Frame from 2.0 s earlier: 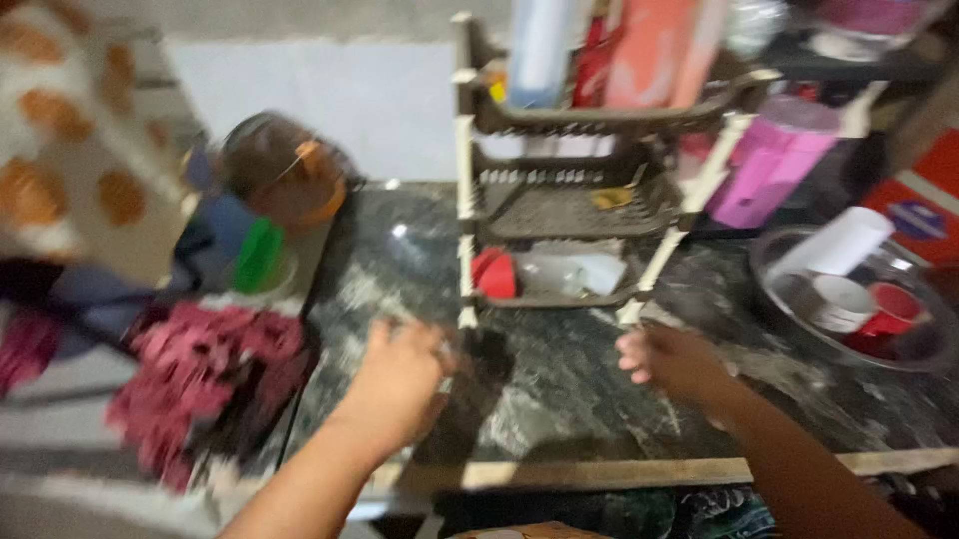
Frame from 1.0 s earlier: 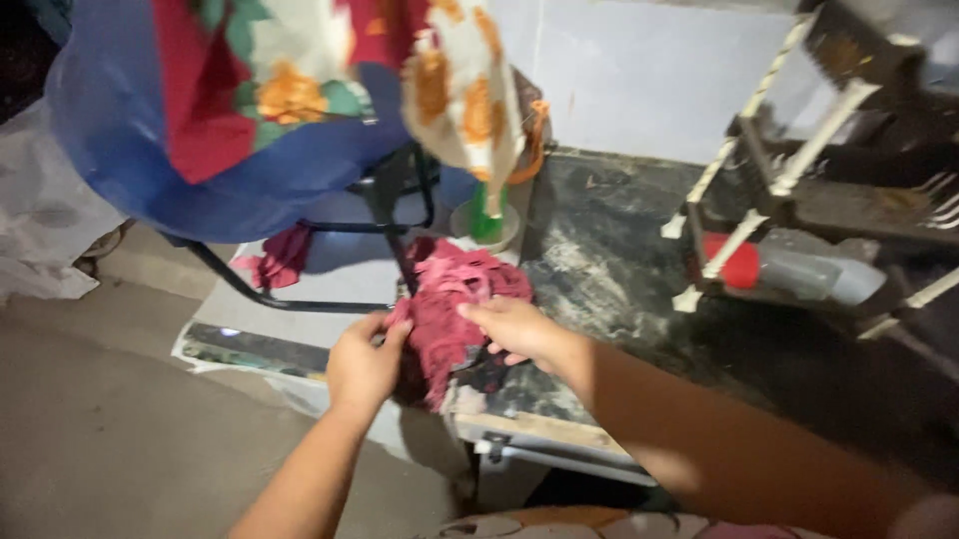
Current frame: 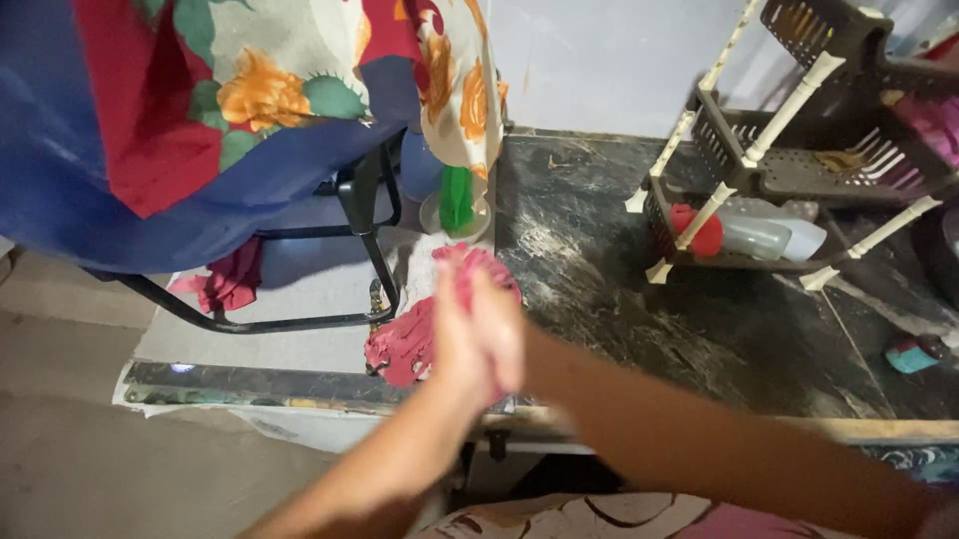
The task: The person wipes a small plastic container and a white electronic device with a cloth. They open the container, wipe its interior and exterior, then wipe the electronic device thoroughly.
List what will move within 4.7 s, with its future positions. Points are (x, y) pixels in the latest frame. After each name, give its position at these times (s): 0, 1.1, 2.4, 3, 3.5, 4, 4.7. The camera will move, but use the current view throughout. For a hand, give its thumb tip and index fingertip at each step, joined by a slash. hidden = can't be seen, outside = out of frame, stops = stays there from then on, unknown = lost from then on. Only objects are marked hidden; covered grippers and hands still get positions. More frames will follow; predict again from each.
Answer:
light pink rag: (470, 277) hidden hidden hidden hidden (506, 319) (506, 319)
red rag: (402, 344) (398, 344) hidden hidden hidden (466, 341) (466, 341)
white wiping cloth: (426, 269) (428, 282) (840, 305) (835, 359) outside (662, 277) (665, 280)
clear hinged plastic case: (769, 20) (769, 20) (769, 20) (769, 20) (641, 148) (605, 345) (600, 333)
left hand: (440, 276)/(479, 274) (506, 397)/(502, 330) (762, 90)/(715, 64) outside (917, 177)/outside (738, 342)/(687, 276) (717, 349)/(645, 276)
right hand: (485, 255)/(458, 265) (428, 253)/(437, 249) outside/(913, 243) (883, 337)/(854, 313) outside (670, 272)/(660, 252) (689, 289)/(673, 276)

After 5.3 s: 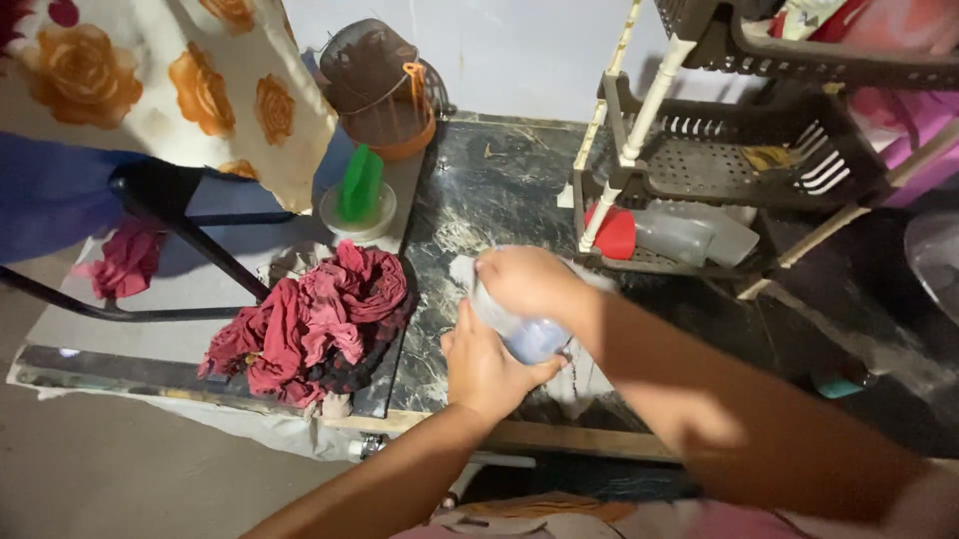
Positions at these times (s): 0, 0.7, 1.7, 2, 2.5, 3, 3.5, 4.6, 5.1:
white wiping cloth: (502, 307) (520, 298) (613, 360) (582, 365) (553, 338) (565, 332) (582, 339) (581, 358) (525, 342)
clear hinged plastic case: (532, 335) (519, 332) (515, 312) (517, 333) (512, 320) (526, 311) (542, 300) (545, 316) (478, 332)
left hand: (559, 366)/(494, 293) (548, 360)/(484, 279) (555, 365)/(450, 272) (507, 368)/(494, 304) (533, 351)/(503, 307) (543, 345)/(525, 294) (552, 342)/(526, 290) (519, 318)/(531, 264) (505, 345)/(449, 272)
right hand: (486, 273)/(480, 276) (515, 306)/(502, 286) (681, 318)/(661, 332) (594, 332)/(594, 319) (544, 299)/(530, 282) (567, 315)/(564, 303) (591, 307)/(592, 290) (591, 308)/(562, 313) (473, 255)/(448, 262)

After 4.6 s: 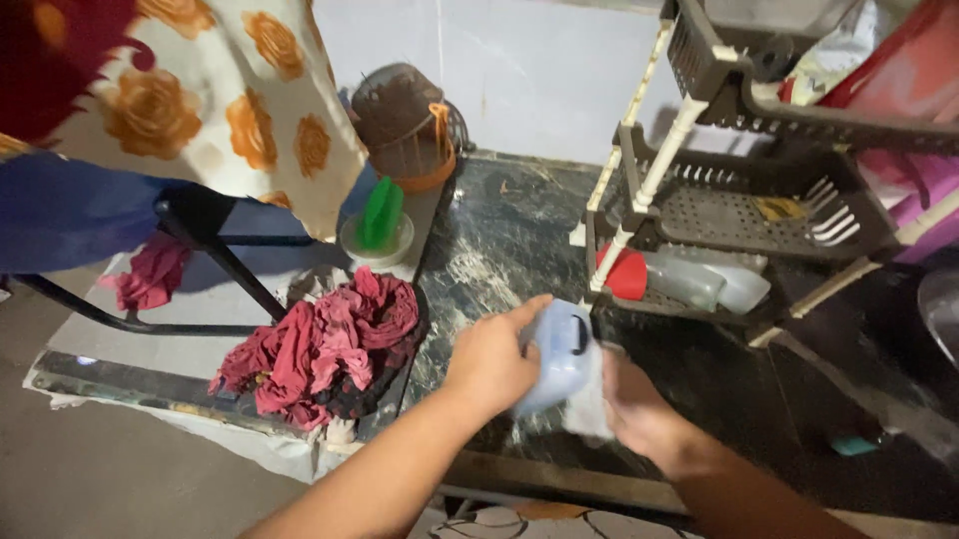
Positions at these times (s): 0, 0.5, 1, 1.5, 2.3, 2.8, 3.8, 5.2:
white wiping cloth: (592, 397) (536, 379) (543, 348) (546, 336) (623, 324) (636, 283) (654, 239) (742, 402)
clear hinged plastic case: (556, 353) (489, 367) (452, 401) (479, 247) (576, 232) (532, 298) (572, 259) (598, 237)
white electric frother: hidden hidden hidden (454, 280) (557, 265) (522, 331) (577, 297) (576, 275)
left hand: (530, 354)/(543, 301) (516, 382)/(463, 307) (443, 379)/(401, 352) (429, 223)/(419, 212) (554, 305)/(485, 219) (505, 283)/(477, 276) (552, 247)/(518, 249) (613, 199)/(531, 136)
right hand: (602, 346)/(573, 350) (487, 290)/(462, 296) (446, 336)/(453, 292) (531, 185)/(523, 221) (681, 164)/(639, 174) (582, 298)/(557, 255) (612, 246)/(669, 170) (784, 281)/(746, 268)

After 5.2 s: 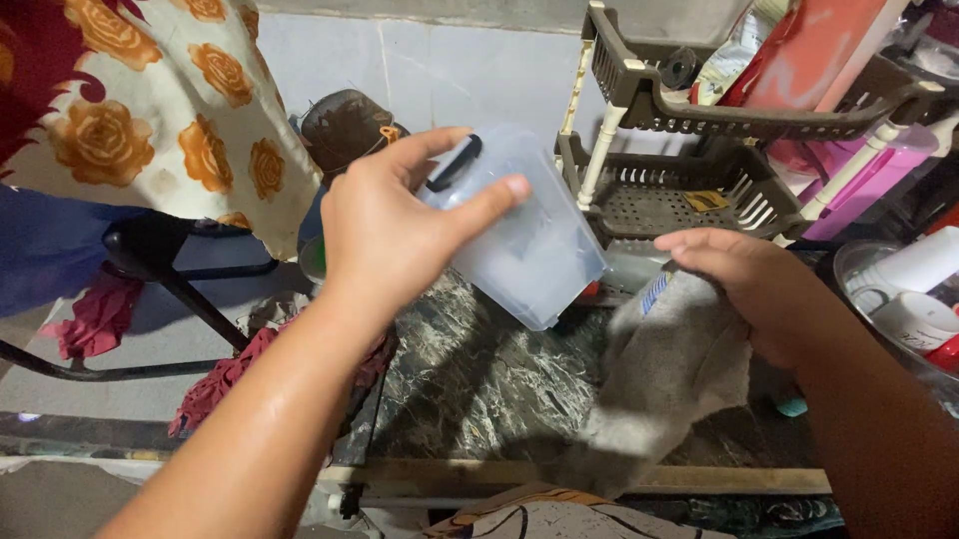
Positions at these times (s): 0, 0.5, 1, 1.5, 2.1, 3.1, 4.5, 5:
white wiping cloth: (667, 367) (550, 423) (558, 370) (534, 363) (506, 397) stops
clear hinged plastic case: (517, 228) (610, 254) (533, 133) (578, 121) (565, 146) (534, 236) (464, 336) (464, 337)
white electric frother: (502, 262) (535, 255) (565, 104) (616, 87) (596, 111) (558, 219) (423, 329) (423, 329)
white paper user manual: hidden (632, 306) (504, 211) (549, 172) (547, 218) (552, 309) (477, 342) (477, 342)
left hand: (521, 192)/(454, 145) (477, 120)/(527, 145) (518, 308)/(576, 334) (517, 324)/(546, 318) (490, 283)/(486, 273) (487, 152)/(477, 147) (420, 291)/(432, 291) (441, 307)/(442, 289)
right hand: (690, 258)/(662, 251) (570, 285)/(519, 292) (535, 181)/(544, 143) (589, 142)/(564, 119) (579, 184)/(559, 160) (564, 291)/(578, 226) (499, 316)/(489, 321) (502, 316)/(491, 317)

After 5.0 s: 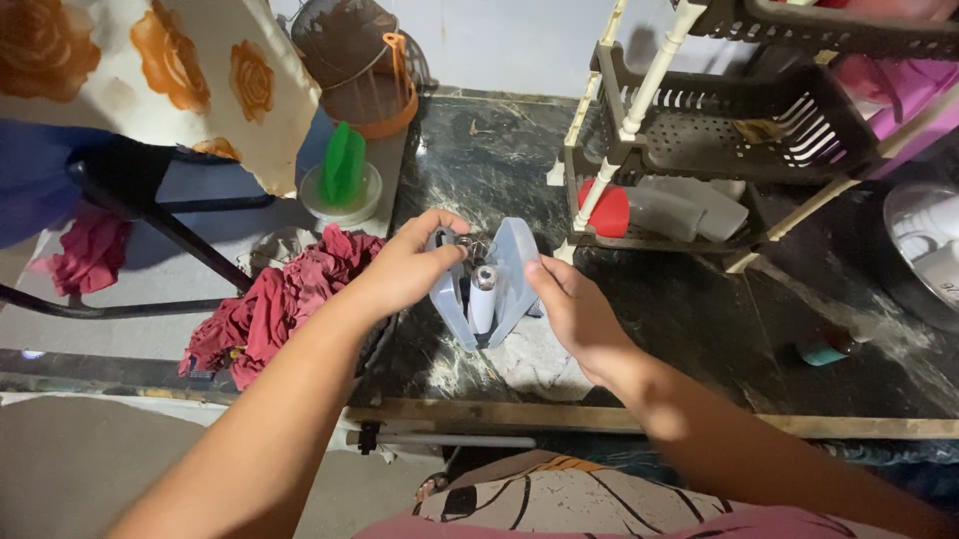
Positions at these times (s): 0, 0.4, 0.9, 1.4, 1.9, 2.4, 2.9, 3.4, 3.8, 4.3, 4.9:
white wiping cloth: (542, 359) (542, 359) (542, 359) (565, 358) (659, 288) (614, 322) (645, 362) (592, 313) (577, 317) (592, 328) (609, 334)
clear hinged plastic case: (487, 287) (480, 293) (490, 302) (475, 291) (472, 288) (461, 291) (460, 292) (451, 296) (440, 302) (444, 297) (432, 288)
left hand: (461, 253)/(462, 232) (407, 257)/(430, 228) (470, 243)/(476, 197) (572, 311)/(539, 205) (567, 303)/(531, 203) (566, 313)/(535, 216) (562, 293)/(516, 202) (559, 292)/(522, 204) (541, 284)/(504, 199) (563, 285)/(511, 199) (521, 331)/(534, 272)
right hand: (532, 265)/(516, 265) (562, 268)/(541, 276) (593, 277)/(570, 290) (594, 338)/(587, 316) (692, 258)/(696, 226) (574, 271)/(562, 249) (612, 317)/(622, 320) (552, 243)/(569, 240) (533, 225)/(549, 225) (549, 227)/(549, 210) (605, 240)/(596, 221)

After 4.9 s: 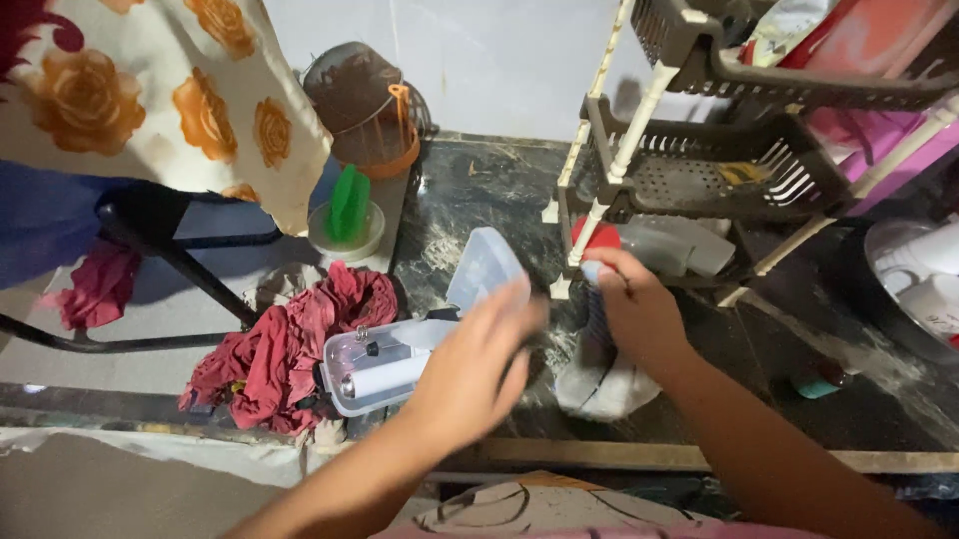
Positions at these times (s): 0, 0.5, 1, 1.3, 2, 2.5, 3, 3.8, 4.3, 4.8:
white wiping cloth: (602, 367) (587, 364) (589, 357) (591, 353) (663, 387) (704, 407) (657, 392) (583, 393) (577, 389) (566, 391)
clear hinged plastic case: (435, 322) (456, 321) (502, 324) (500, 322) (501, 323) (501, 323) (501, 323) (500, 317) (494, 319) (489, 314)
white paper user manual: (435, 332) (435, 332) (498, 303) (412, 214) hidden hidden (676, 205) stops
left hand: (520, 364)/(532, 307) (505, 392)/(517, 383) (455, 302)/(452, 296) (372, 258)/(374, 263) unknown
right hand: (599, 276)/(590, 258) (547, 266)/(565, 250) (554, 249)/(572, 245) (554, 260)/(560, 260) (691, 320)/(691, 304) (746, 327)/(732, 315) (648, 320)/(634, 321) (567, 245)/(556, 234) (569, 242)/(552, 234) (561, 245)/(544, 235)

